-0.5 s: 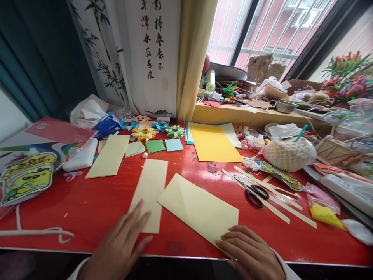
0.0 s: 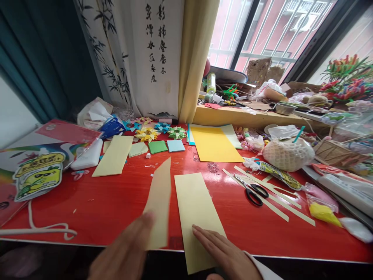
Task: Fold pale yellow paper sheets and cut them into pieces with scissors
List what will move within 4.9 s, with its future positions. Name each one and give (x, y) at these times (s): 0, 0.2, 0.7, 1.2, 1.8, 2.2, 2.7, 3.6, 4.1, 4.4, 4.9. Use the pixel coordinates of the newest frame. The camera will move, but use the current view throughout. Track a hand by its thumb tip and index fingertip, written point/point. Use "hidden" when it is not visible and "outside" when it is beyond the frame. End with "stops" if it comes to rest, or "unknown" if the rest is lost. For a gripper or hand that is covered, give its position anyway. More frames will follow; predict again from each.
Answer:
narrow pale yellow paper sheet: (180, 209) (196, 219) (199, 221) (198, 203) (196, 198) (196, 199) (194, 200) (195, 199) (194, 198) (192, 193) (194, 178)
wide folded pale yellow paper sheet: (198, 218) (207, 216) (207, 217) (206, 205) (198, 199) (195, 199) (197, 200) (195, 200) (194, 199) (192, 194) (194, 179)
right hand: outside/(194, 233) (225, 255)/(212, 235) (205, 194)/(202, 177) (199, 171)/(195, 166) (200, 169)/(197, 166) (200, 168)/(197, 167) (200, 170)/(195, 167) (200, 168)/(196, 168) (199, 169)/(195, 169) (198, 173)/(193, 171) (202, 167)/(199, 166)

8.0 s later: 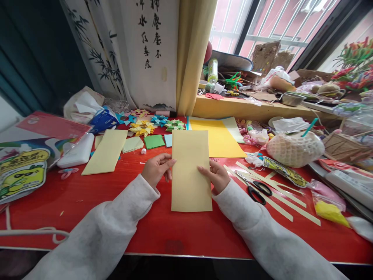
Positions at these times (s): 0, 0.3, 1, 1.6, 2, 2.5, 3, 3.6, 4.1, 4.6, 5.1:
narrow pale yellow paper sheet: (190, 171) (189, 173) (184, 180) (184, 181) (184, 182) (183, 180) (184, 175) (187, 169) (184, 162) (181, 158) (181, 154)
wide folded pale yellow paper sheet: (193, 171) (192, 173) (187, 180) (187, 181) (187, 182) (186, 180) (187, 175) (190, 169) (187, 162) (184, 158) (184, 154)
left hand: (177, 160)/(176, 160) (177, 159)/(175, 158) (168, 152)/(169, 151) (165, 150)/(165, 148) (165, 150)/(165, 148) (163, 150)/(164, 148) (171, 154)/(170, 155) (178, 162)/(175, 166) (175, 159)/(172, 164) (174, 157)/(170, 161) (177, 161)/(177, 158)
right hand: (200, 167)/(196, 161) (199, 169)/(195, 163) (195, 175)/(190, 167) (194, 175)/(191, 167) (194, 175)/(191, 168) (195, 176)/(191, 168) (196, 173)/(192, 166) (198, 170)/(195, 164) (197, 170)/(194, 165) (195, 175)/(194, 165) (205, 170)/(203, 163)

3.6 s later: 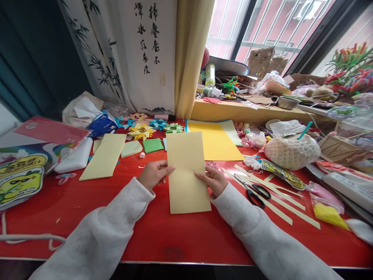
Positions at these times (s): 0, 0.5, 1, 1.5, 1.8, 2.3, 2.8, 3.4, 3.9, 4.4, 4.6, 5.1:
narrow pale yellow paper sheet: (186, 173) (182, 166) (180, 162) (180, 158) (181, 161) (182, 160) (174, 156) (156, 139) (159, 141) stops
wide folded pale yellow paper sheet: (189, 173) (185, 166) (183, 162) (183, 158) (184, 161) (185, 160) (177, 156) (158, 139) (162, 141) stops
black-handled scissors: (250, 189) (250, 189) (250, 189) (250, 189) (251, 189) (253, 190) (239, 172) (201, 180) (199, 184) stops
left hand: (176, 166)/(174, 170) (174, 163)/(170, 168) (172, 162)/(169, 166) (175, 165)/(176, 162) (176, 166)/(176, 164) (176, 165)/(176, 163) (170, 160)/(170, 158) (153, 149)/(154, 145) (158, 151)/(158, 146) (158, 152)/(159, 148) stops
right hand: (196, 174)/(193, 168) (195, 175)/(192, 169) (194, 179)/(192, 169) (204, 174)/(202, 167) (256, 192)/(257, 188) (259, 197)/(263, 192) (229, 181)/(238, 162) (201, 186)/(197, 184) (198, 189)/(193, 186) (197, 188)/(192, 186) stops

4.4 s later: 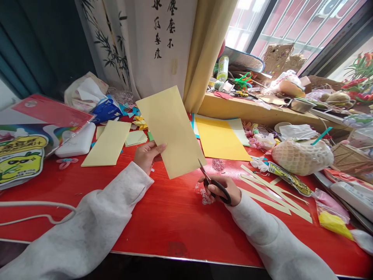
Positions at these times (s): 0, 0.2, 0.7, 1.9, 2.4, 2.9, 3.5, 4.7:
narrow pale yellow paper sheet: (170, 133) (169, 132) (170, 134) (176, 140) (178, 143) (180, 146) (183, 150) (187, 155)
wide folded pale yellow paper sheet: (173, 133) (172, 132) (173, 134) (179, 140) (181, 143) (183, 146) (185, 150) (189, 155)
left hand: (168, 144)/(168, 140) (168, 143)/(168, 140) (169, 144)/(169, 141) (172, 149)/(173, 147) (175, 151)/(175, 149) (175, 153)/(176, 150) (177, 154)/(178, 154) (180, 159)/(181, 158)
right hand: (207, 186)/(200, 182) (206, 186)/(201, 183) (205, 186)/(200, 182) (203, 185)/(201, 183) (204, 184)/(206, 190) (204, 183)/(207, 192) (204, 181)/(207, 191) (207, 180)/(206, 187)

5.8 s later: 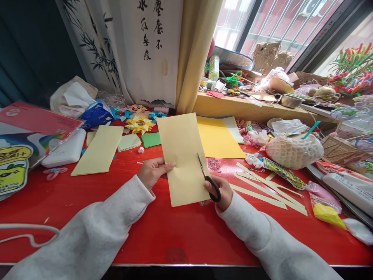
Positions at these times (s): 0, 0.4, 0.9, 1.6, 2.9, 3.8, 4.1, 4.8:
narrow pale yellow paper sheet: (182, 159) (183, 161) (185, 163) (187, 166) (191, 174) (194, 179) (195, 181) (197, 186)
wide folded pale yellow paper sheet: (185, 159) (185, 161) (187, 163) (188, 166) (192, 174) (196, 179) (196, 181) (198, 186)
black-handled scissors: (206, 178) (206, 178) (206, 177) (207, 176) (210, 174) (214, 173) (216, 172) (219, 171)
left hand: (176, 163)/(177, 162) (177, 165)/(179, 164) (179, 166)/(179, 164) (179, 168)/(181, 167) (185, 174)/(186, 173) (188, 180)/(190, 179) (188, 182)/(191, 181) (190, 186)/(192, 185)
right hand: (202, 182)/(209, 190) (202, 182)/(205, 188) (202, 180)/(209, 189) (202, 179)/(208, 187) (205, 178)/(204, 180) (209, 174)/(208, 179) (211, 173)/(208, 177) (213, 171)/(210, 176)

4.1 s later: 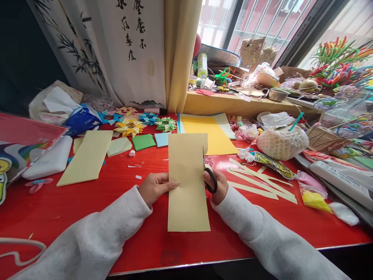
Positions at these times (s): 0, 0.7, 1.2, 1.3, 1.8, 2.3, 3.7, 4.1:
narrow pale yellow paper sheet: (187, 181) (189, 186) (191, 192) (191, 191) (182, 177) (150, 139) (177, 175) (175, 180)
wide folded pale yellow paper sheet: (188, 181) (190, 186) (191, 192) (191, 191) (182, 177) (166, 164) (177, 175) (175, 180)
black-handled scissors: (207, 170) (210, 169) (215, 166) (213, 165) (219, 160) (202, 164) (198, 169) (198, 169)
left hand: (180, 182)/(183, 182) (182, 186)/(185, 185) (183, 190)/(186, 190) (184, 191)/(187, 190) (177, 178)/(179, 174) (152, 155)/(154, 149) (161, 160)/(156, 147) (164, 166)/(158, 148)
right hand: (202, 172)/(199, 176) (204, 170)/(202, 174) (210, 165)/(201, 166) (209, 165)/(201, 165) (217, 159)/(212, 156) (202, 171)/(205, 159) (191, 187)/(187, 182) (188, 192)/(185, 188)

